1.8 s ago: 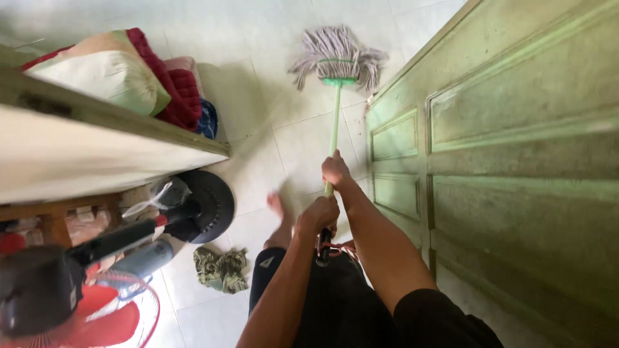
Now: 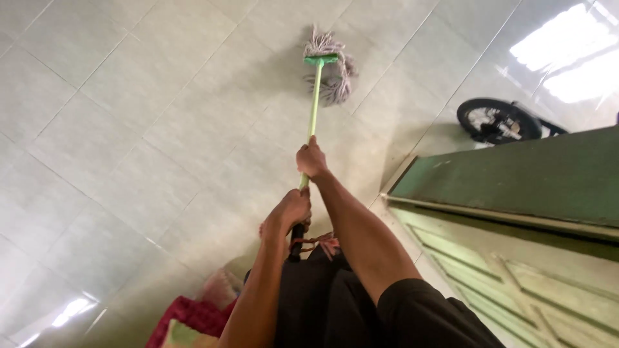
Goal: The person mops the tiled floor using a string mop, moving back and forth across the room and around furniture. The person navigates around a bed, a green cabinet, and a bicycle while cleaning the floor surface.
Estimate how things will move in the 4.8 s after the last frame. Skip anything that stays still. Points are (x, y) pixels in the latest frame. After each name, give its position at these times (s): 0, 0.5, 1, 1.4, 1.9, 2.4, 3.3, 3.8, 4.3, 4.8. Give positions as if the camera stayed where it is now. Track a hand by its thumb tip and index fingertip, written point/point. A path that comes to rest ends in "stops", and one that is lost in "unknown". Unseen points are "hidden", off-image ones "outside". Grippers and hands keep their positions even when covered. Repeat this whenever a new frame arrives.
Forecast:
string mop with green handle: (314, 108) (359, 89) (349, 43) (255, 67) (201, 139) (180, 73) (56, 96) outside outside (33, 26)
left hand: (311, 189)/(306, 201) (320, 176)/(317, 172) (332, 87)/(334, 113) (285, 124)/(292, 148) (237, 203)/(254, 213) (220, 138)/(222, 138) (62, 144)/(98, 157) (29, 107)/(44, 112) outside (42, 88)/(67, 100)
right hand: (302, 157)/(312, 144) (334, 135)/(344, 131) (329, 113)/(337, 100) (263, 115)/(271, 105) (228, 171)/(236, 160) (215, 115)/(221, 113) (139, 155)/(135, 150) (54, 99)/(68, 88) (22, 34)/(29, 32) (87, 94)/(88, 86)

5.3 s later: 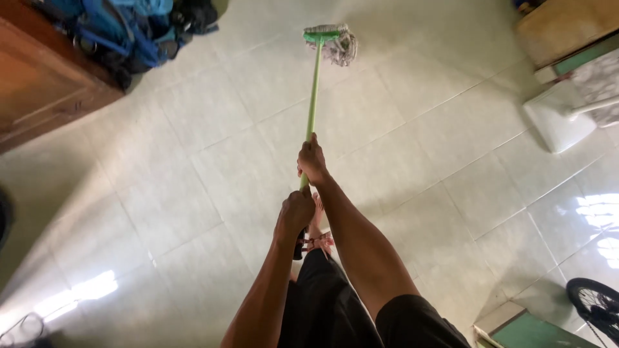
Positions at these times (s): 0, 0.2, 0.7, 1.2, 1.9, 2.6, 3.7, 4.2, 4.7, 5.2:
string mop with green handle: (313, 97) (301, 128) (266, 80) (241, 22) (335, 91) (278, 109) (174, 261) (146, 321) (16, 284) (5, 296)
left hand: (306, 187)/(305, 204) (302, 199)/(307, 221) (278, 152)/(280, 161) (254, 119)/(250, 109) (298, 154)/(288, 169) (262, 176)/(264, 195) (240, 299)/(264, 296) outside (69, 319)/(108, 317) outside
right hand: (307, 142)/(312, 138) (297, 165)/(302, 161) (268, 127)/(276, 122) (237, 63)/(248, 58) (314, 124)/(316, 130) (267, 160)/(276, 155) (219, 272)/(219, 257) (192, 326)/(194, 307) (81, 289)/(91, 273) (67, 314)/(81, 295)

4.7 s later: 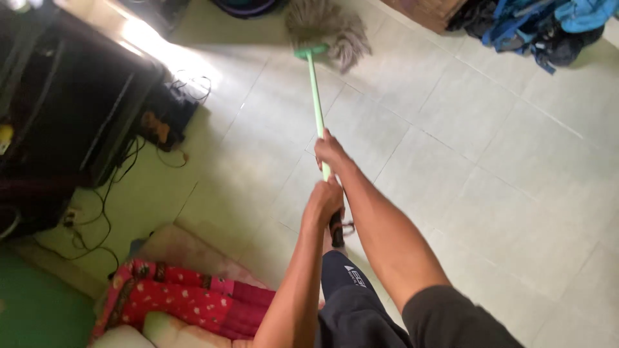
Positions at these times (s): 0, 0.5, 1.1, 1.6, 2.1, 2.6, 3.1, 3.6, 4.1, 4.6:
string mop with green handle: (316, 99) (293, 92) (271, 110) (291, 35) (247, 72) (199, 79) (224, 23) (198, 67) (227, 59) (250, 38)
left hand: (340, 179)/(337, 198) (277, 181)/(289, 198) (235, 185)/(246, 182) (260, 96)/(269, 94) (195, 140)/(211, 132) (140, 140)/(159, 147) (174, 79)/(184, 92) (132, 124)/(155, 102) (171, 124)/(185, 109) (195, 102)/(206, 99)
right hand: (321, 143)/(324, 135) (288, 141)/(296, 135) (273, 147)/(284, 142) (290, 81)/(299, 83) (249, 117)/(260, 116) (211, 117)/(226, 114) (223, 70)/(223, 59) (196, 108)/(215, 102) (222, 106)/(238, 102) (249, 86)/(257, 84)

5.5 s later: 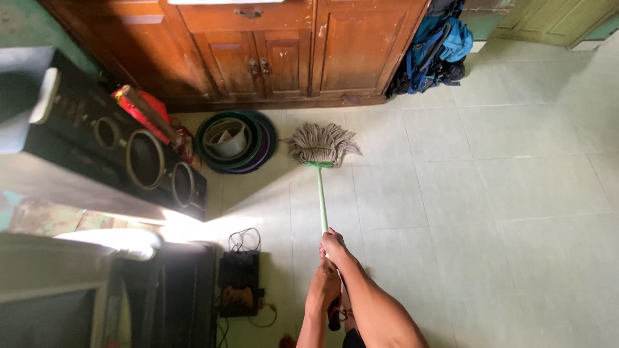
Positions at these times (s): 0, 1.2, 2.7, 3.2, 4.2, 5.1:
string mop with green handle: (322, 199) (363, 196) (423, 196) (454, 138) (472, 169) (510, 123)
left hand: (326, 271)/(323, 257) (373, 253)/(369, 258) (417, 251)/(411, 255) (457, 183)/(447, 191) (463, 221)/(453, 228) (512, 147)/(498, 153)
right hand: (325, 233)/(320, 231) (362, 227)/(358, 225) (411, 226)/(406, 229) (439, 164)/(434, 168) (461, 195)/(449, 200) (485, 153)/(481, 160)

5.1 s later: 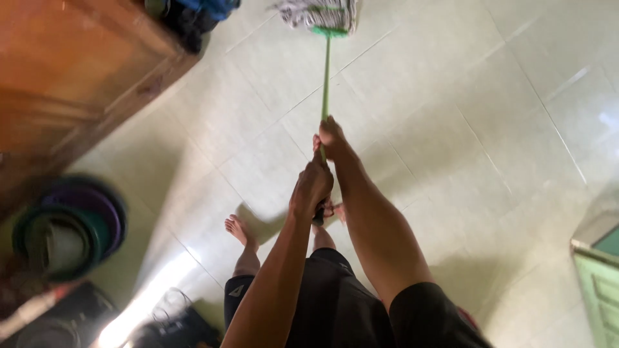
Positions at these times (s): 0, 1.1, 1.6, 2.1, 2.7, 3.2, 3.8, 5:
string mop with green handle: (326, 79) (298, 45) (348, 83) (393, 80) (340, 7) (363, 90) (285, 19) outside
left hand: (321, 161)/(319, 154) (286, 127)/(280, 114) (304, 154)/(300, 158) (329, 141)/(334, 131) (321, 77)/(319, 87) (309, 129)/(315, 128) (263, 90)/(269, 93) outside/(301, 6)
right hand: (323, 121)/(328, 119) (282, 104)/(290, 101) (309, 121)/(308, 130) (334, 126)/(343, 129) (315, 76)/(317, 80) (321, 152)/(330, 135) (272, 87)/(282, 81) (323, 3)/(317, 5)

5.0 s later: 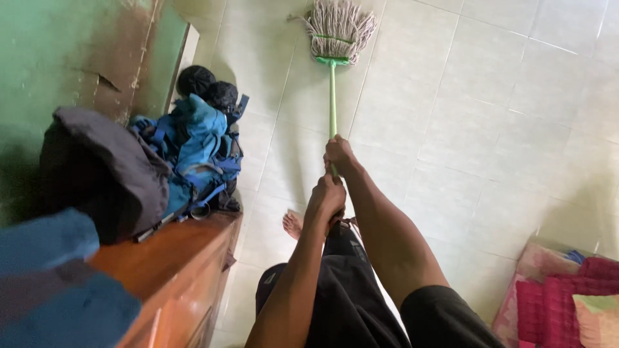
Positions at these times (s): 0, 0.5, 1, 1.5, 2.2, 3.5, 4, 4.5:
string mop with green handle: (333, 102) (338, 65) (344, 149) (402, 141) (419, 104) (497, 70) (436, 80) (464, 99)
left hand: (339, 178)/(339, 184) (334, 139)/(334, 148) (325, 230)/(326, 225) (367, 214)/(367, 208) (374, 153)/(370, 145) (447, 78)/(419, 85) (373, 83)/(354, 91) (386, 117)/(379, 116)
right hand: (331, 143)/(326, 145) (330, 114)/(326, 120) (325, 174)/(325, 175) (371, 171)/(373, 170) (377, 136)/(374, 139) (445, 91)/(439, 98) (395, 90)/(395, 103) (426, 102)/(424, 112)

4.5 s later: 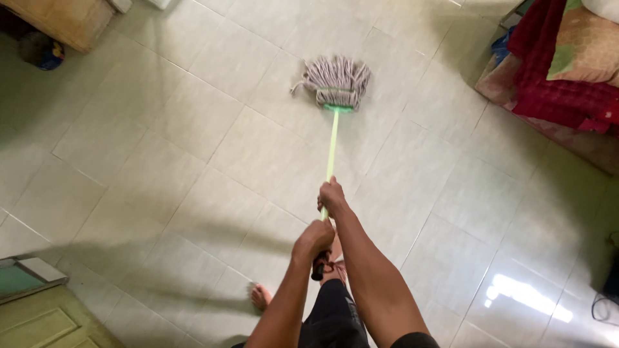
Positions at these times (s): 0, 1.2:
string mop with green handle: (333, 147) (282, 172)
left hand: (332, 230)/(327, 231) (254, 253)/(258, 272)
right hand: (326, 183)/(332, 180) (268, 206)/(278, 201)

